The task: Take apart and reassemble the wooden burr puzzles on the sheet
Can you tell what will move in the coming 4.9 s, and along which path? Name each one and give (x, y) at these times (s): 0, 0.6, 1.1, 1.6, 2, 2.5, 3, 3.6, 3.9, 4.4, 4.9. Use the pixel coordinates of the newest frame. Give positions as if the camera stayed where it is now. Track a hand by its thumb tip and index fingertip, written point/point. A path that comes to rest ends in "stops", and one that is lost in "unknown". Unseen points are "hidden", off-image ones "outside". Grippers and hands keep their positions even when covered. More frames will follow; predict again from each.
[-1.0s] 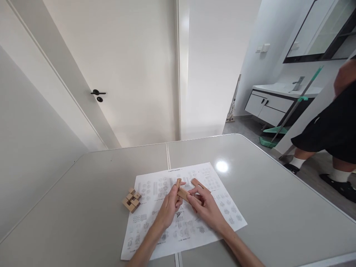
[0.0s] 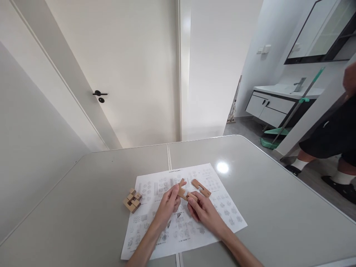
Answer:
large wooden cross burr puzzle: (183, 192) (183, 189) (183, 189) (182, 190) (181, 191) (181, 192) (183, 196) (185, 206) stops
flat slotted wooden piece: (201, 188) (201, 188) (201, 188) (201, 188) (199, 186) (198, 189) (215, 189) (194, 209) (189, 200) (186, 200) (182, 204)
left hand: (179, 185)/(186, 182) (181, 186)/(190, 185) (179, 185)/(189, 185) (178, 186)/(188, 184) (175, 184)/(185, 183) (177, 185)/(184, 188) (179, 186)/(187, 190) (184, 192)/(186, 205) (183, 190)/(184, 205) (181, 192)/(183, 204) (181, 190)/(186, 199)
right hand: (189, 196)/(190, 206) (188, 195)/(189, 206) (187, 196)/(186, 205) (186, 197)/(187, 206) (203, 188)/(203, 187) (203, 192)/(203, 191) (215, 179)/(212, 189) (191, 196)/(185, 201) (194, 192)/(190, 198) (194, 190)/(192, 199) (190, 198)/(189, 202)

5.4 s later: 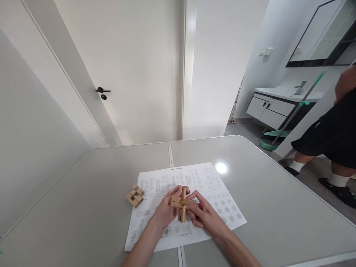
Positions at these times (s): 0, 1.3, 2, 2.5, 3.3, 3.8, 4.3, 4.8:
large wooden cross burr puzzle: (182, 203) (212, 170) stops
small light wooden burr puzzle: (135, 196) (139, 194) (192, 190) (180, 184) (188, 185) stops
left hand: (183, 186)/(186, 194) (147, 196)/(138, 183) (196, 203)/(189, 182) (167, 175)/(185, 181) (184, 184)/(189, 188) (187, 186)/(191, 193) (183, 183)/(187, 190) (187, 185)/(187, 196)
right hand: (189, 200)/(191, 204) (216, 181)/(218, 179) (191, 190)/(188, 190) (193, 194)/(197, 199) (203, 180)/(191, 181) (196, 187)/(193, 185) (193, 191)/(191, 189) (193, 192)/(191, 192)

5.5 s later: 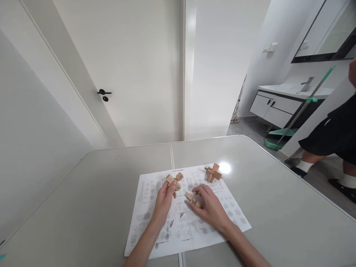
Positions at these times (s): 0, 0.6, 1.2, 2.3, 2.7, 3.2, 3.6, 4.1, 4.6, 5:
small light wooden burr puzzle: (175, 181) (185, 192) (187, 195) (189, 199) (188, 196) (191, 189) (194, 167) stops
left hand: (176, 181)/(177, 186) (180, 186)/(182, 187) (186, 193)/(189, 186) (194, 209)/(194, 189) (197, 209)/(194, 188) (190, 195)/(183, 178) (184, 189)/(183, 188) (184, 189)/(186, 192) stops
right hand: (190, 202)/(192, 196) (197, 190)/(192, 191) (193, 199)/(195, 199) (195, 198)/(192, 195) (195, 194)/(192, 196) (197, 188)/(201, 200) (198, 187)/(195, 190) (205, 181)/(209, 193) (219, 175)/(215, 184) (217, 175)/(218, 177)

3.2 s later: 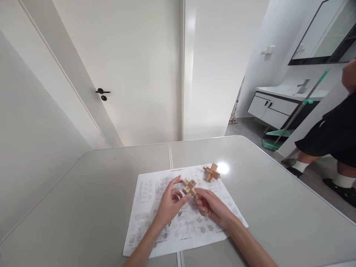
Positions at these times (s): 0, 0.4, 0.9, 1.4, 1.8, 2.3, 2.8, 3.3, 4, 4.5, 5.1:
large wooden cross burr puzzle: (211, 173) (211, 173) (211, 173) (211, 173) (211, 170) (194, 181) (186, 196) (182, 193) (185, 195) (185, 193) (185, 191)
small light wooden burr puzzle: (190, 188) (192, 167) stops
left hand: (188, 194)/(182, 177) (182, 188)/(182, 187) (183, 188)/(184, 191) (183, 188)/(184, 191) (183, 187)/(184, 191) (186, 197)/(184, 179) (183, 204)/(190, 192) (192, 203)/(183, 183) (196, 208)/(186, 184) (193, 206)/(186, 183) (193, 205)/(182, 179)
right hand: (196, 187)/(199, 199) (196, 186)/(194, 189) (204, 181)/(208, 192) (217, 175)/(214, 183) (215, 174)/(216, 176) (197, 190)/(199, 199) (191, 204)/(197, 212) (191, 193)/(187, 191) (192, 191)/(189, 192) (193, 191)/(190, 192) (190, 195)/(188, 197)

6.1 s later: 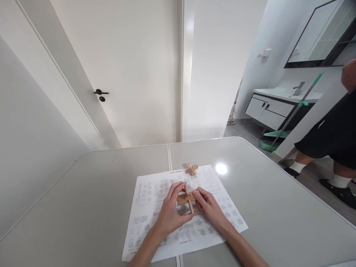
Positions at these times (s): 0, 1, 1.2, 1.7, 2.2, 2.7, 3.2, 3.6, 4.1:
right hand: (194, 191)/(199, 204) (193, 195)/(190, 196) (194, 195)/(192, 197) (195, 196)/(191, 197) (195, 196)/(192, 198) (193, 197)/(191, 198) (191, 200)/(186, 196) (192, 197)/(185, 195) (192, 197)/(186, 194)

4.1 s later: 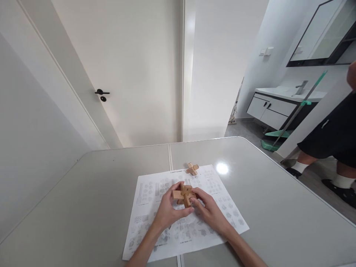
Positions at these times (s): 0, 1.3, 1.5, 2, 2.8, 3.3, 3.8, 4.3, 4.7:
large wooden cross burr puzzle: (185, 195) (187, 194) (188, 191) (188, 187) (188, 191) (187, 192) (190, 187) (188, 187) (184, 183)
left hand: (192, 208)/(184, 183) (195, 211)/(183, 180) (194, 207)/(189, 187) (184, 192)/(185, 193) (185, 197)/(184, 200) (180, 190)/(182, 188) (190, 204)/(180, 201) (183, 203)/(180, 208) (179, 190)/(175, 197)
right hand: (192, 197)/(186, 194) (195, 193)/(190, 190) (196, 191)/(190, 187) (198, 187)/(193, 192) (192, 192)/(199, 205) (194, 193)/(191, 197) (199, 185)/(196, 193) (198, 188)/(197, 195) (201, 185)/(199, 189)

